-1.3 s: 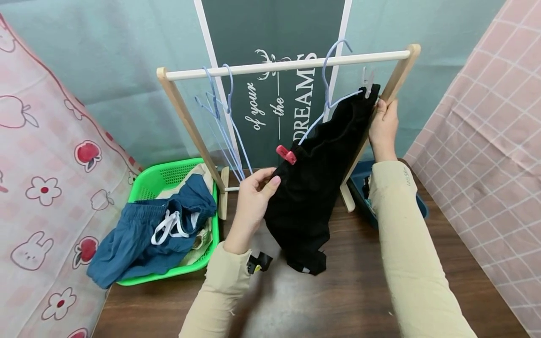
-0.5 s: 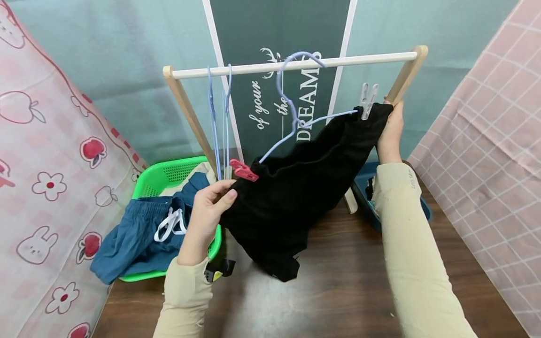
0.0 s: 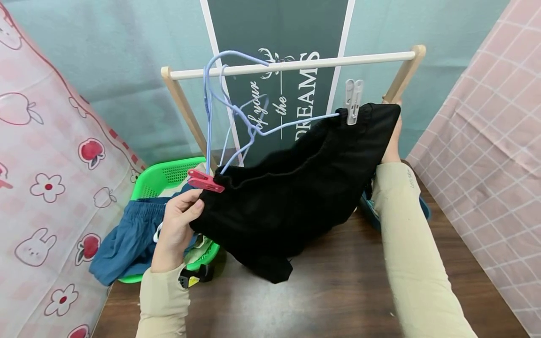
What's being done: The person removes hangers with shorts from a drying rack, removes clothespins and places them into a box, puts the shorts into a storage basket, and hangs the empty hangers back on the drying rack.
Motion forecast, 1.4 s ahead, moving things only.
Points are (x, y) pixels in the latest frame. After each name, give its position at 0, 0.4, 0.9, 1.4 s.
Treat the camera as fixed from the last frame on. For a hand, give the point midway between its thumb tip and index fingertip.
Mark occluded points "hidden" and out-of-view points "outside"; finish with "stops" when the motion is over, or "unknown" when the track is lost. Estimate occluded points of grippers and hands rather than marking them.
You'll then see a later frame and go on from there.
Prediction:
black shorts: (289, 192) (274, 199) (259, 205) (216, 203)
light blue wire hanger: (255, 132) (238, 142) (211, 153) (134, 157)
white clothespin: (353, 101) (333, 115) (303, 123) (219, 112)
red clothespin: (205, 181) (189, 186) (162, 195) (100, 207)
left hand: (209, 199) (193, 204) (166, 212) (113, 220)

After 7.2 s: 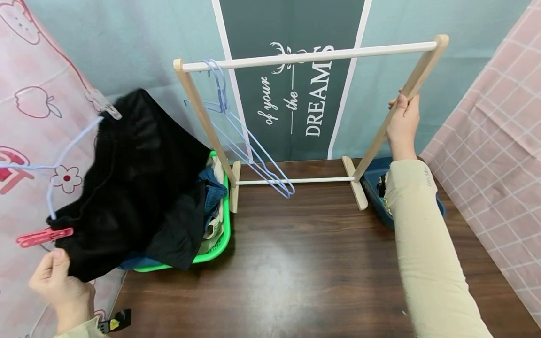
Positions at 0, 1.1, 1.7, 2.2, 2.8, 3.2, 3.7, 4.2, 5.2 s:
black shorts: (139, 183) (174, 209) (176, 207) (173, 209) (166, 212) (165, 211) (163, 211) (160, 208) (177, 210)
light blue wire hanger: (56, 170) (168, 178) (165, 174) (164, 170) (150, 173) (142, 172) (138, 178) (112, 183) (181, 170)
white clothespin: (103, 104) (208, 155) (206, 154) (208, 152) (201, 151) (195, 147) (193, 149) (180, 148) (237, 178)
red clothespin: (45, 237) (135, 215) (134, 209) (127, 202) (107, 207) (100, 208) (92, 211) (68, 220) (136, 183)
left hand: (67, 252) (137, 231) (140, 213) (136, 205) (120, 208) (113, 207) (103, 211) (80, 216) (138, 190)
right hand: (410, 86) (411, 86) (413, 86) (421, 109) (309, 188) (264, 194) (226, 163) (220, 155) (240, 172)

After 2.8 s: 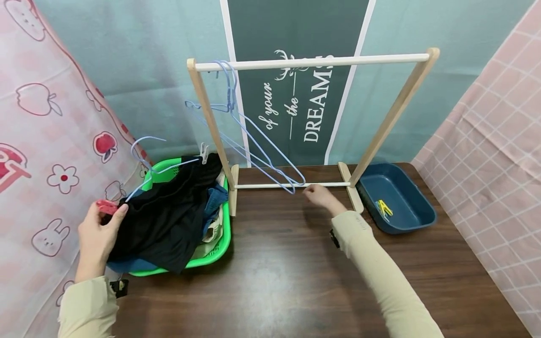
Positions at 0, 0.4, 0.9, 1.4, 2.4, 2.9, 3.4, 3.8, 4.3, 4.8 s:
black shorts: (167, 213) (167, 212) (165, 212) (163, 209) (177, 212) (184, 213) stops
light blue wire hanger: (152, 174) (145, 172) (141, 178) (115, 182) (182, 171) (192, 174) (193, 175) (190, 172) stops
white clothespin: (204, 153) (199, 148) (198, 150) (184, 149) (238, 181) (246, 186) (264, 179) (315, 174) (390, 192) (383, 205)
red clothespin: (108, 207) (101, 208) (94, 211) (69, 219) (137, 184) (150, 186) stops
left hand: (121, 208) (114, 207) (104, 211) (81, 215) (138, 190) (144, 194) stops
right hand: (308, 192) (266, 197) (229, 165) (224, 157) (242, 174) (252, 177) (275, 172) (329, 166) (406, 186) (398, 204)

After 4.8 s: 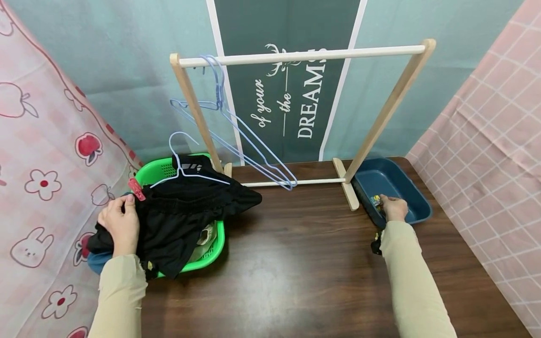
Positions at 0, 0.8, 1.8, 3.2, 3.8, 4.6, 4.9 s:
light blue wire hanger: (180, 172) (181, 172) (199, 174) (233, 179) (235, 179) (201, 170) (199, 170)
red clothespin: (136, 189) (136, 189) (147, 184) (179, 185) (184, 184) (244, 119) (332, 111)
left hand: (131, 199) (131, 198) (136, 189) (164, 185) (168, 186) (150, 191) (149, 192)
right hand: (394, 199) (387, 179) (248, 205) (175, 181) (185, 176) (255, 114) (351, 102)

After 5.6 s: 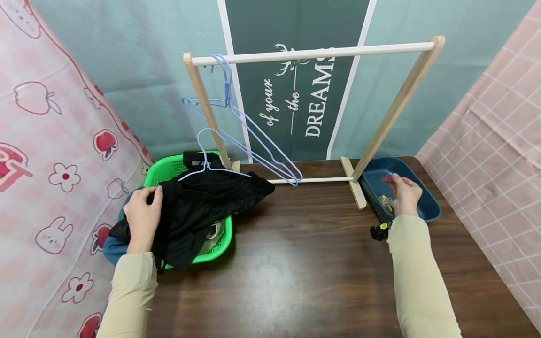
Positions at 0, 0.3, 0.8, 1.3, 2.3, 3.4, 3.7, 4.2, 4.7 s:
black shorts: (194, 207) (194, 207) (194, 207) (194, 208) (182, 203) (185, 204) (181, 207) (176, 209) (171, 211)
light blue wire hanger: (206, 166) (207, 167) (210, 167) (208, 170) (167, 167) (178, 176) (172, 174) (160, 176) (148, 176)
red clothespin: (390, 179) (384, 194) (384, 199) (378, 193) stops
left hand: (161, 188) (161, 185) (174, 185) (172, 188) (138, 197) (149, 196) (144, 196) (137, 198) (127, 201)
right hand: (406, 174) (399, 190) (400, 199) (407, 186) (278, 178) (259, 166) (262, 166) (256, 175) (246, 181)

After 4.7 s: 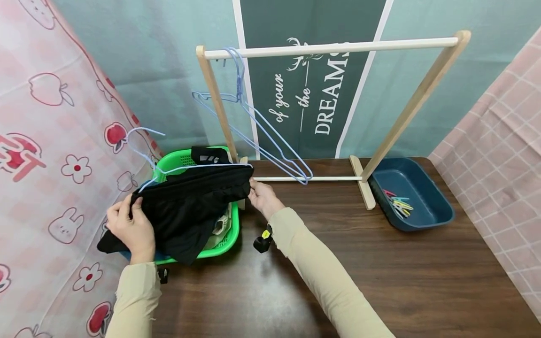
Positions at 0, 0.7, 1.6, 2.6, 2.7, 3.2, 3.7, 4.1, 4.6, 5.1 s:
light blue wire hanger: (157, 170) (148, 165) (136, 161) (142, 159) (143, 160) (135, 157) (129, 143) (128, 139) (119, 128) (98, 135)
left hand: (137, 194) (135, 195) (136, 193) (143, 182) (142, 183) (133, 180) (141, 162) (148, 158) (141, 147) (129, 149)
right hand: (253, 178) (232, 188) (222, 199) (237, 199) (237, 199) (241, 200) (242, 202) (243, 204) stops

